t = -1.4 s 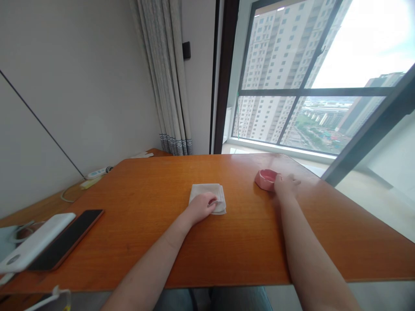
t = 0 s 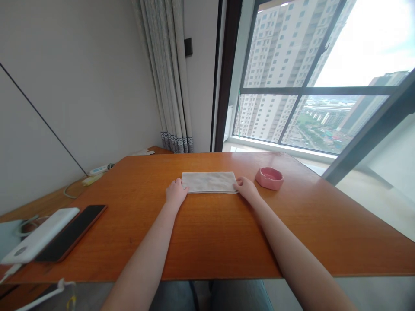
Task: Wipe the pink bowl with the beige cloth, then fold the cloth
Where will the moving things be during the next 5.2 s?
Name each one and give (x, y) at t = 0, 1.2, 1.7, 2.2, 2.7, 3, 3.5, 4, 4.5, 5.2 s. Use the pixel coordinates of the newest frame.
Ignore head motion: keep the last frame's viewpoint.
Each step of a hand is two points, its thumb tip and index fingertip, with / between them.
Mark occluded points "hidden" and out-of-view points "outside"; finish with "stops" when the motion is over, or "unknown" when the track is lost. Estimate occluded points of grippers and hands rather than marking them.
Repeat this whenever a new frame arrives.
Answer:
beige cloth: (209, 182) (209, 183) (210, 183) (210, 183) (210, 190) (210, 193) (210, 192) (204, 192) (207, 193) (211, 190)
left hand: (187, 187)/(182, 185) (183, 183)/(182, 175) (183, 184)/(184, 180) (184, 185)/(184, 179) (203, 186)/(202, 182) (203, 191)/(203, 185) (202, 188)/(197, 180) (187, 186)/(181, 181) (187, 188)/(181, 182) (204, 180)/(200, 172)
right hand: (235, 184)/(236, 181) (236, 187)/(233, 184) (239, 189)/(235, 186) (238, 186)/(234, 182) (220, 186)/(221, 184) (217, 189)/(220, 186) (217, 189)/(228, 181) (221, 188)/(226, 180) (214, 193)/(218, 183) (196, 201)/(194, 193)

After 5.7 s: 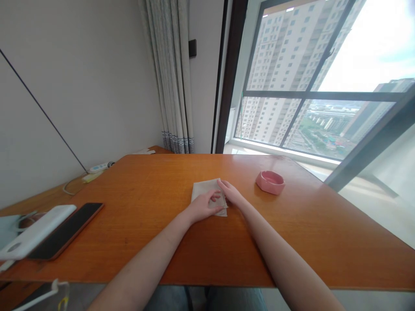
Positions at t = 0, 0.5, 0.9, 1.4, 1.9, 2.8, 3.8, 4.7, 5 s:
beige cloth: (209, 196) (212, 198) (212, 198) (211, 199) (213, 197) (210, 198) (210, 202) (211, 205) (261, 205)
left hand: (221, 207)/(220, 192) (210, 206)/(217, 188) (196, 207)/(208, 191) (197, 203)/(204, 191) (198, 198)/(205, 190) (202, 204)/(212, 195) (209, 198)/(205, 188) (213, 200)/(209, 187) (209, 200)/(206, 191)
right hand: (219, 181)/(217, 184) (220, 191)/(215, 185) (221, 191)/(224, 181) (219, 192)/(224, 181) (222, 195)/(219, 188) (220, 188)/(223, 187) (218, 192)/(220, 191) (221, 197)/(221, 180) (272, 198)/(267, 182)

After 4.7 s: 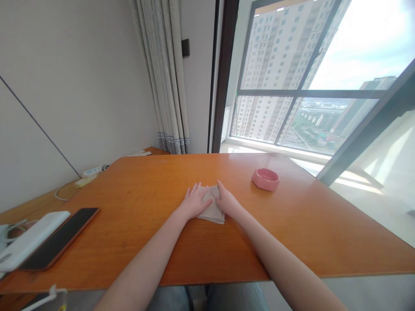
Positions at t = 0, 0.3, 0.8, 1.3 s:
beige cloth: (210, 205) (259, 203) (291, 208) (291, 208)
left hand: (211, 199)/(207, 187) (208, 200)/(204, 190) (208, 200)/(205, 191) (203, 202)/(207, 200)
right hand: (220, 197)/(219, 179) (269, 195)/(264, 180) (250, 194)/(247, 183) (202, 197)/(200, 195)

